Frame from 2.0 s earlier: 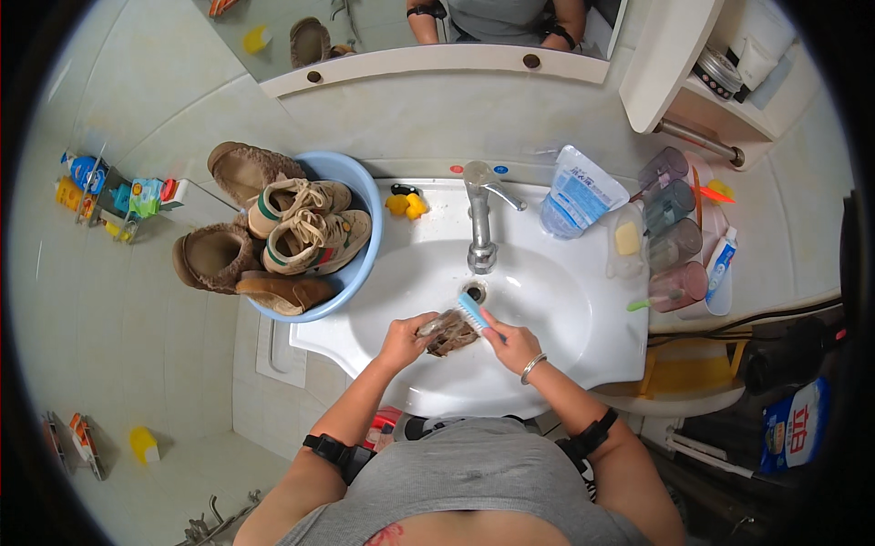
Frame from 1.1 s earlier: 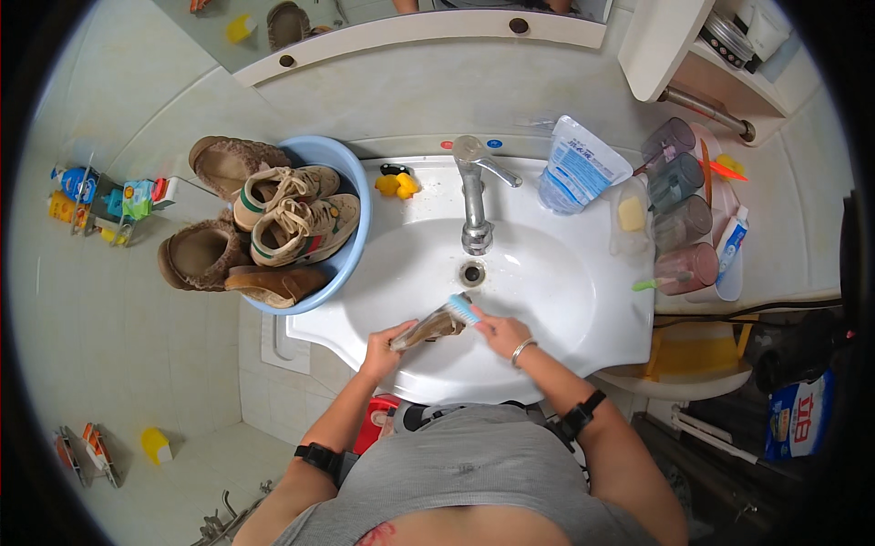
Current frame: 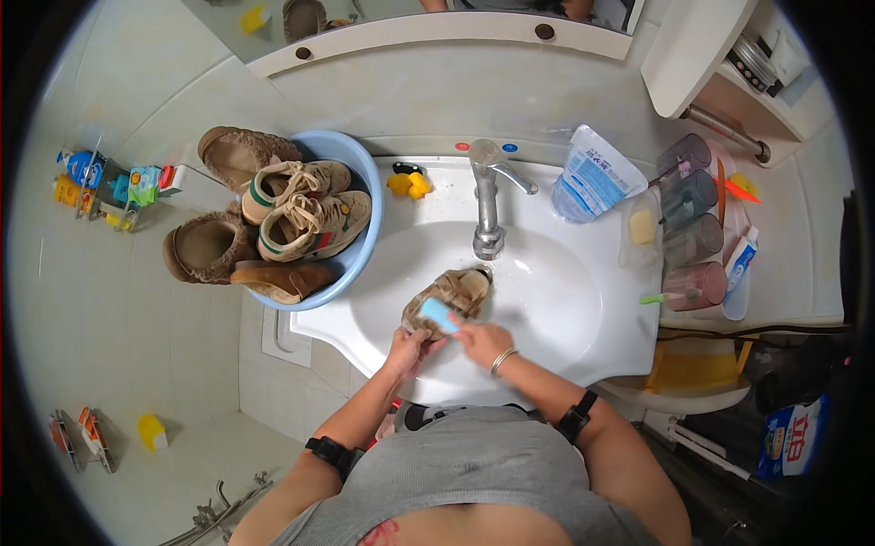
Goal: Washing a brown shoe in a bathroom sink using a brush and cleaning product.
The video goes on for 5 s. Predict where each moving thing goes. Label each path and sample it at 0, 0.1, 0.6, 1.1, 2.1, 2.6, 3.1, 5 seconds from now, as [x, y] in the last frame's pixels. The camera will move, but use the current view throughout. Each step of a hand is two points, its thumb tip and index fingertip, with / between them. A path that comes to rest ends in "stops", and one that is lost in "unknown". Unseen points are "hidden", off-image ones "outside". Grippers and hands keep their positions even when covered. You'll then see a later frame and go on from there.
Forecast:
small brown shoe: [448, 299] [445, 303] [453, 295] [463, 299] [447, 303] [447, 303] [450, 300] [439, 330]
light blue scrub brush: [442, 317] [471, 282] [422, 316] [453, 311] [483, 287] [462, 308] [489, 275] [481, 310]
left hand: [429, 334]/[434, 320] [432, 332]/[435, 318] [437, 336]/[435, 319] [435, 336]/[431, 314] [425, 323]/[434, 317] [423, 328]/[435, 329] [420, 326]/[429, 329] [467, 308]/[465, 301]
right hand: [464, 330]/[459, 313] [480, 304]/[477, 289] [440, 337]/[432, 322] [472, 327]/[463, 314] [494, 312]/[488, 297] [480, 329]/[472, 310] [499, 294]/[499, 277] [490, 335]/[488, 309]

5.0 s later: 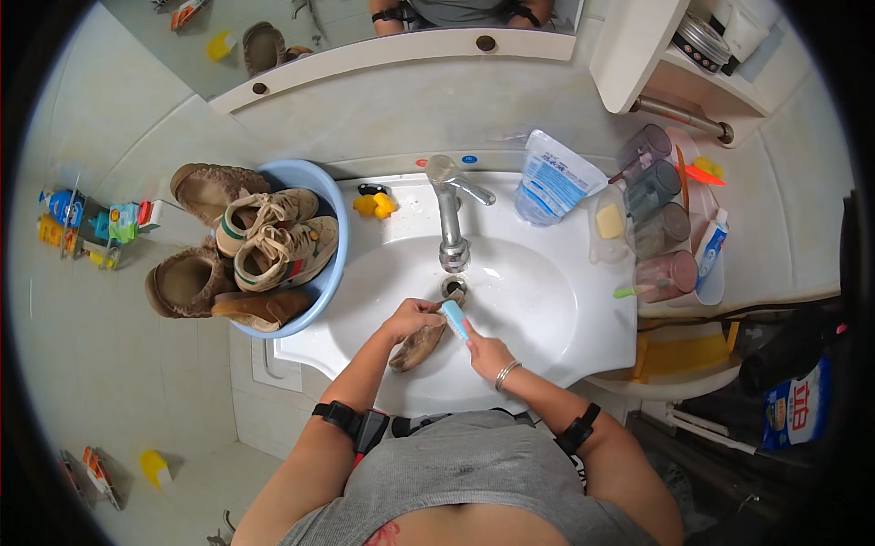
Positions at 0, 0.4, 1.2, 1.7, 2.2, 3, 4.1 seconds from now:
small brown shoe: [418, 344] [428, 330] [443, 333] [433, 328] [433, 328] [463, 308] [432, 305]
light blue scrub brush: [457, 321] [451, 289] [453, 282] [453, 282] [450, 289] [501, 301] [489, 333]
left hand: [443, 320]/[441, 313] [430, 302]/[438, 305] [443, 305]/[453, 301] [427, 301]/[434, 302] [420, 295]/[429, 303] [466, 329]/[468, 297] [445, 352]/[453, 342]
right hand: [469, 344]/[464, 319] [459, 318]/[459, 295] [463, 301]/[462, 280] [461, 303]/[461, 281] [463, 307]/[458, 288] [509, 325]/[514, 296] [508, 350]/[499, 329]

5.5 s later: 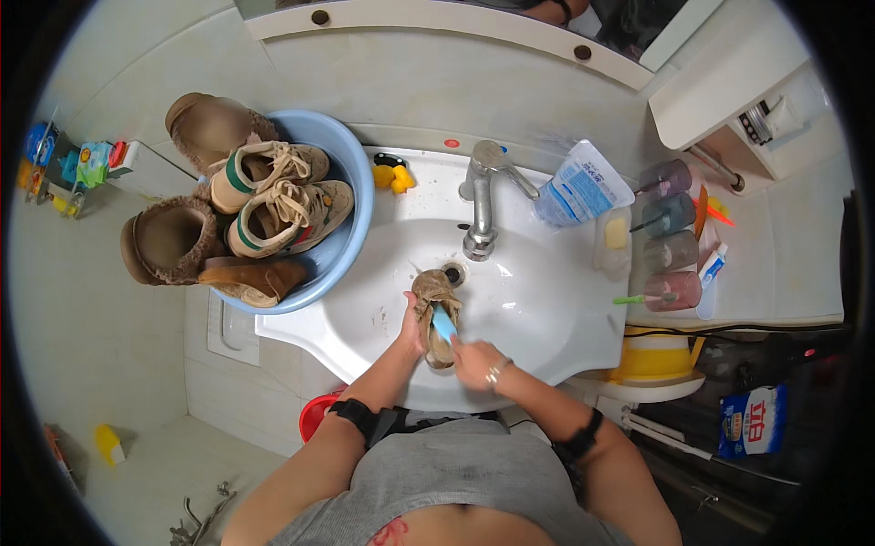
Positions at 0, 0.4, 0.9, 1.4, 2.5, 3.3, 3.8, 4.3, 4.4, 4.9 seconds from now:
light blue scrub brush: [444, 325] [449, 313] [454, 317] [453, 319] [433, 332] [442, 310] stops
left hand: [406, 290]/[446, 290] [412, 285]/[451, 286] [414, 288]/[452, 289] [413, 286]/[450, 287] [412, 284]/[443, 284] [415, 282]/[446, 286] [425, 288]/[453, 292] [423, 283]/[448, 288] stops
right hand: [462, 358]/[461, 343] [456, 342]/[459, 324] [464, 343]/[467, 329] [460, 344]/[464, 328] [433, 345]/[427, 347] [451, 324]/[454, 310] [447, 331]/[454, 319] [457, 330]/[460, 316] [459, 326]/[462, 310] [459, 328]/[462, 323]

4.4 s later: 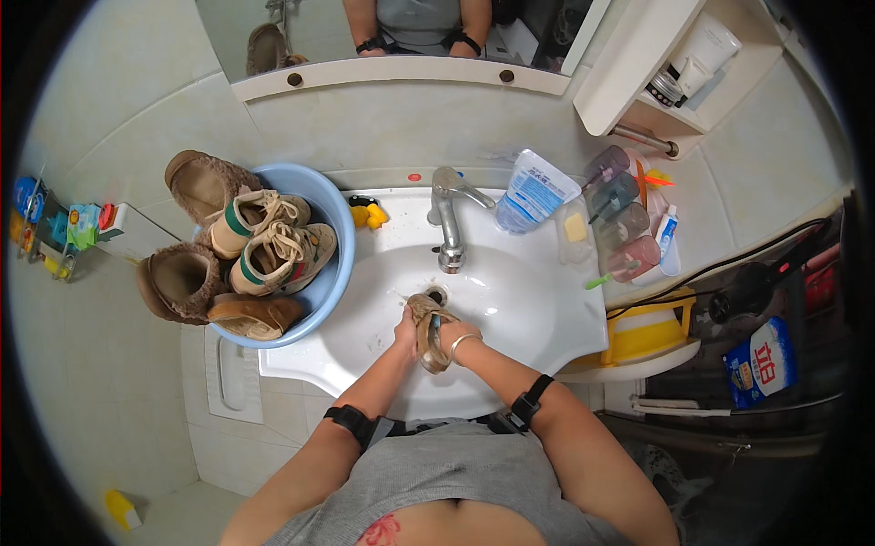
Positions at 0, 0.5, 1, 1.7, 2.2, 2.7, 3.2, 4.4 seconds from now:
small brown shoe: [429, 332] [429, 332] [435, 333] [414, 328] [417, 333] [431, 317] [441, 303] [449, 312]
light blue scrub brush: [436, 324] [435, 330] [438, 326] [438, 319] [456, 324] [462, 202] [434, 193] [492, 294]
left hand: [410, 305]/[430, 308] [407, 307]/[432, 304] [418, 305]/[441, 303] [400, 301]/[424, 313] [408, 304]/[429, 319] [421, 293]/[441, 296] [434, 281]/[453, 282] [424, 293]/[455, 290]
right hand: [446, 340]/[446, 326] [447, 343]/[450, 339] [447, 338]/[446, 327] [464, 332]/[463, 327] [488, 334]/[486, 329] [479, 227]/[490, 207] [470, 203]/[453, 184] [508, 322]/[506, 296]

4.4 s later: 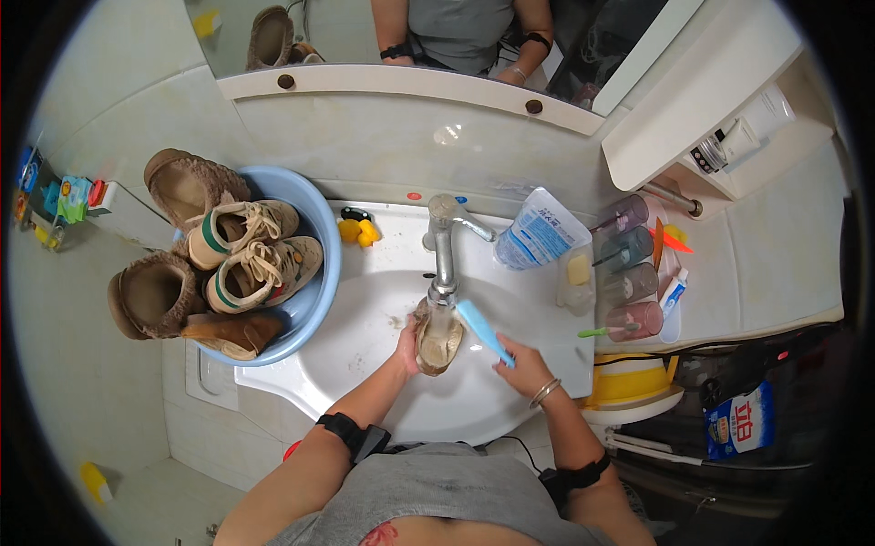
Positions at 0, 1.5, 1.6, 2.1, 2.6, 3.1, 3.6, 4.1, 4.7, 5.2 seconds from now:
light blue scrub brush: [484, 332] hidden [443, 334] [445, 333] [442, 337] [442, 343] [446, 353] [450, 352] [453, 340] [458, 336]
left hand: [414, 314]/[447, 316] [433, 305]/[456, 309] [424, 306]/[447, 306] [428, 306]/[450, 303] [425, 309]/[448, 307] [427, 312]/[451, 312] stops
right hand: [496, 364]/[498, 335] [457, 336]/[459, 332] [466, 361]/[466, 357] [469, 365]/[469, 361] [461, 367]/[464, 361] [466, 371]/[463, 371] [472, 387]/[467, 374] [472, 382]/[467, 374] [468, 366]/[470, 358] [472, 356]/[473, 352]

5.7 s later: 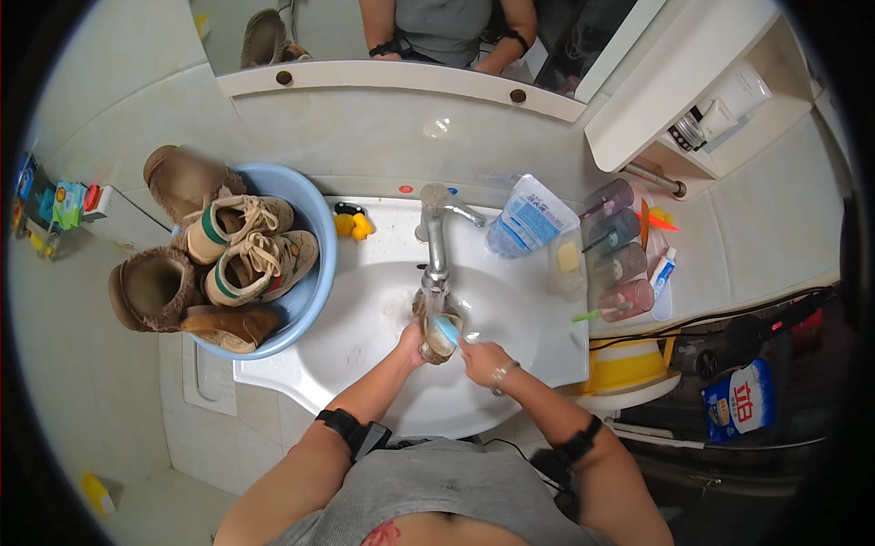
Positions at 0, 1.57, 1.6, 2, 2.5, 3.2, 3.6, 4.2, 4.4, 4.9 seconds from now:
small brown shoe: [437, 329] [466, 310] [471, 311] [416, 326] [424, 337] [426, 342] [426, 343] [423, 340] stops
light blue scrub brush: [448, 330] [397, 302] [404, 301] [398, 299] [461, 340] [435, 326] [438, 349] [436, 307] [437, 362] [429, 360]
left hand: [424, 307]/[447, 309] [421, 298]/[429, 304] [420, 300]/[430, 307] [408, 338]/[410, 329] [408, 339]/[418, 342] [412, 344]/[420, 348] [414, 349]/[420, 351] [414, 344]/[418, 346] [407, 349]/[413, 351] [413, 347]/[408, 354]
right hand: [464, 357]/[461, 345] [494, 306]/[486, 297] [494, 307]/[486, 298] [457, 294]/[442, 296] [474, 349]/[470, 332] [459, 354]/[456, 330] [463, 379]/[456, 353] [452, 334]/[450, 313] [463, 388]/[455, 365] [458, 387]/[450, 368]

